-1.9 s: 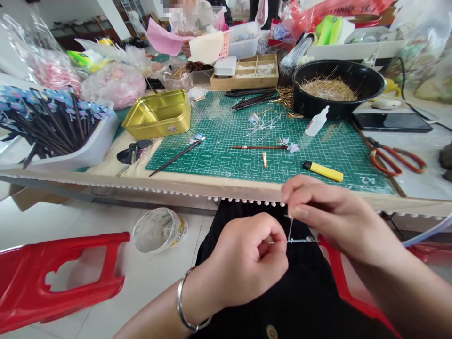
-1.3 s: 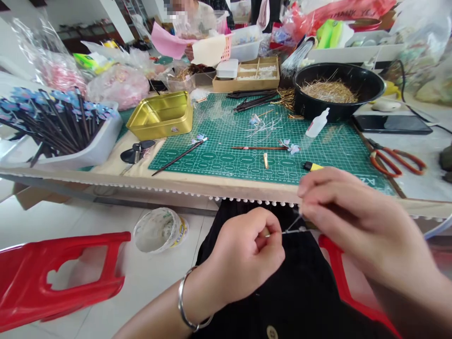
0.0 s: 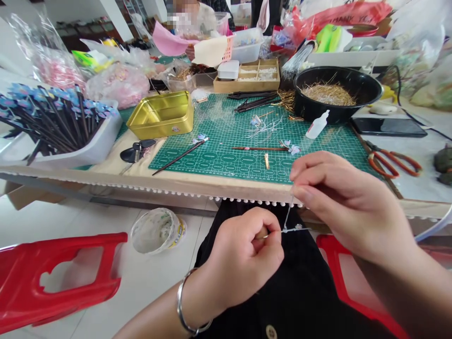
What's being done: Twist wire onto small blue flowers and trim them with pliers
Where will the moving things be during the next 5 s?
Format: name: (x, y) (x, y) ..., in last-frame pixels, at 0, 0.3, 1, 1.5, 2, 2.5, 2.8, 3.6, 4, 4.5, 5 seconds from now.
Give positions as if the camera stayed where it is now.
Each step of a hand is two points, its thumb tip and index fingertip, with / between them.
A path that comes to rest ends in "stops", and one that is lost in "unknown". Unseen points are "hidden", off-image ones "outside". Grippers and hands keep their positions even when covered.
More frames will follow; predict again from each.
light blue wire stem with small flower bead: (291, 230) (282, 215) (285, 225) (285, 220) (279, 211) (281, 212) (291, 223) (279, 215) (282, 223) (288, 234) (288, 235)
left hand: (273, 237)/(276, 241) (267, 221)/(268, 227) (270, 226)/(272, 235) (269, 221)/(269, 228) (264, 217)/(272, 219) (267, 216)/(269, 220) (273, 223)/(269, 236) (267, 218)/(275, 223) (273, 221)/(272, 229) (277, 235)/(280, 243) (280, 237)/(275, 249)
right hand: (299, 191)/(302, 203) (299, 257)/(300, 275) (276, 246)/(297, 273) (275, 238)/(271, 246) (291, 219)/(278, 202) (276, 215)/(279, 226) (268, 223)/(276, 232) (284, 246)/(262, 238) (277, 246)/(268, 246) (292, 231)/(290, 241) (299, 230)/(299, 245)

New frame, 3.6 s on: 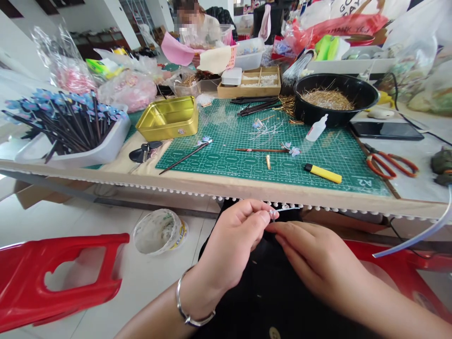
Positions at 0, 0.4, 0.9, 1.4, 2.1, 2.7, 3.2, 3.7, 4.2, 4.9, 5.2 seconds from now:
light blue wire stem with small flower bead: (281, 209) (284, 217) (289, 226) (289, 228) (297, 234) (281, 227) (295, 233) (308, 238) (299, 242) (256, 236) (259, 243)
long thin pale blue wrapping wire: hidden hidden hidden hidden hidden hidden hidden outside (312, 242) (282, 237) (342, 273)
left hand: (269, 211)/(277, 217) (275, 214)/(275, 222) (278, 226)/(281, 234) (281, 229)/(277, 241) (295, 237)/(291, 239) (276, 222)/(269, 236) unknown
right hand: (286, 239)/(265, 232) (279, 238)/(270, 240) (293, 223)/(291, 233) (300, 223)/(300, 238) (302, 231)/(303, 249) (315, 263)/(310, 265) (437, 276)/(440, 267) (376, 275)/(384, 281) (327, 241)/(320, 249) (288, 242)/(273, 220) (248, 246)/(240, 236)

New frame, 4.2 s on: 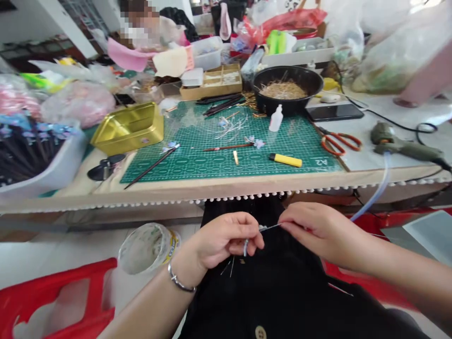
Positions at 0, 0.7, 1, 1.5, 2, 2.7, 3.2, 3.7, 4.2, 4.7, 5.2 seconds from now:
light blue wire stem with small flower bead: (260, 229) (211, 233) (214, 239) (218, 237) (220, 247) (237, 253) (241, 254) (237, 243) (224, 209) (228, 219) (230, 231)
long thin pale blue wrapping wire: (273, 226) (241, 227) (276, 250) (225, 247) (226, 245) (234, 237) (235, 235) (266, 235) (315, 235) stops
left hand: (262, 229)/(254, 233) (202, 232)/(201, 244) (204, 243)/(203, 255) (218, 237)/(212, 249) (217, 235)/(220, 249) (227, 258)/(224, 262) (224, 257)/(228, 268) (221, 243)/(225, 254) (215, 218)/(219, 219) (225, 220)/(217, 231) (226, 239)/(221, 246)
right hand: (286, 222)/(282, 231) (252, 231)/(239, 212) (204, 244)/(199, 236) (228, 243)/(221, 247) (239, 241)/(228, 242) (236, 228)/(234, 239) (234, 230)/(238, 245) (229, 251)/(237, 269) (222, 215)/(219, 216) (230, 218)/(233, 222) (228, 233)/(226, 241)

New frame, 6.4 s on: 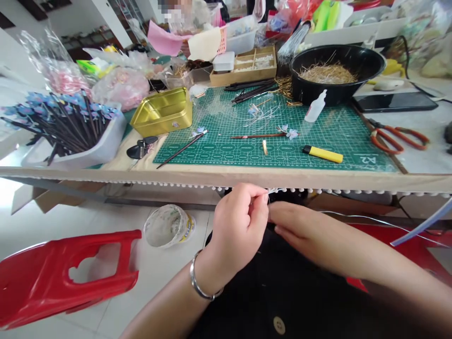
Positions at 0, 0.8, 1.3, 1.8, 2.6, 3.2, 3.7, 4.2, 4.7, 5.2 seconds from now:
light blue wire stem with small flower bead: (272, 191) (285, 206) (299, 224) (307, 234) (313, 235) (282, 192) (291, 217) (309, 232) (296, 217) (286, 210)
long thin pale blue wrapping wire: (367, 218) (436, 243) (294, 212) (288, 214) (392, 219) (366, 215) (285, 209) (390, 214) (286, 237) (270, 217)
left hand: (261, 196)/(265, 196) (274, 213)/(272, 218) (278, 226)/(283, 235) (283, 231)/(288, 241) (280, 224)/(287, 231) (270, 202)/(269, 205) (275, 222)/(275, 227) (283, 229)/(288, 239) (280, 221)/(284, 227) unknown
right hand: (274, 228)/(264, 232) (294, 213)/(281, 220) (293, 209)/(289, 218) (283, 209)/(285, 223) (282, 222)/(287, 237) (276, 191)/(279, 199) (284, 203)/(278, 211) (286, 215)/(283, 231) (294, 251)/(286, 262) (310, 241)/(298, 243)

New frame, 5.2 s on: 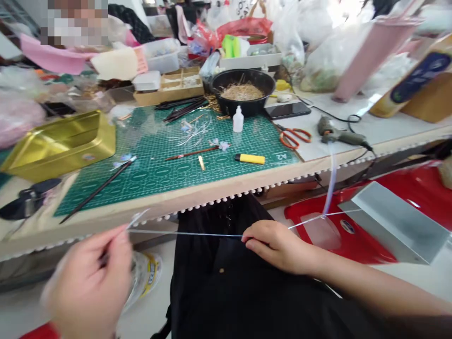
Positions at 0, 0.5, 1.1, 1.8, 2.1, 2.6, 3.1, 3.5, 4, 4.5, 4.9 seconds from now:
light blue wire stem with small flower bead: (212, 229) (205, 225) (218, 214) (216, 230) (230, 245) (228, 249) (223, 237) (206, 214) (212, 208) (219, 232) (227, 239)
long thin pale blue wrapping wire: (212, 234) (247, 241) (276, 225) (258, 204) (210, 232) (274, 203) (208, 265) (200, 241) (266, 200) (211, 226) (307, 213)
right hand: (247, 245)/(242, 249) (263, 226)/(249, 213) (214, 211)/(218, 221) (206, 261)/(210, 277) (200, 220)/(204, 230) (204, 252)/(211, 270) (208, 278)/(212, 295) (203, 265)/(207, 286) (203, 215)/(205, 218) (207, 219)/(208, 231) (207, 234)/(207, 242)

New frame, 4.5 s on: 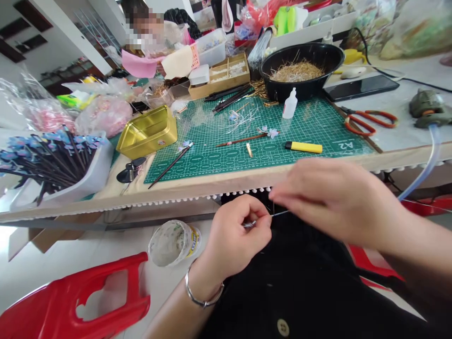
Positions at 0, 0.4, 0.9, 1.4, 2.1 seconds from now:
light blue wire stem with small flower bead: (280, 214) (289, 221) (317, 226) (286, 185) (309, 208)
long thin pale blue wrapping wire: (273, 206) (418, 202) (288, 209) (360, 188) (393, 188)
left hand: (264, 222)/(266, 226) (269, 226)/(274, 233) (284, 223)/(291, 234) (272, 194)/(273, 200) (282, 210)/(287, 218)
right hand: (274, 198)/(272, 210) (275, 211)/(273, 219) (280, 204)/(291, 223) (280, 181)/(278, 185) (278, 216)/(279, 226)

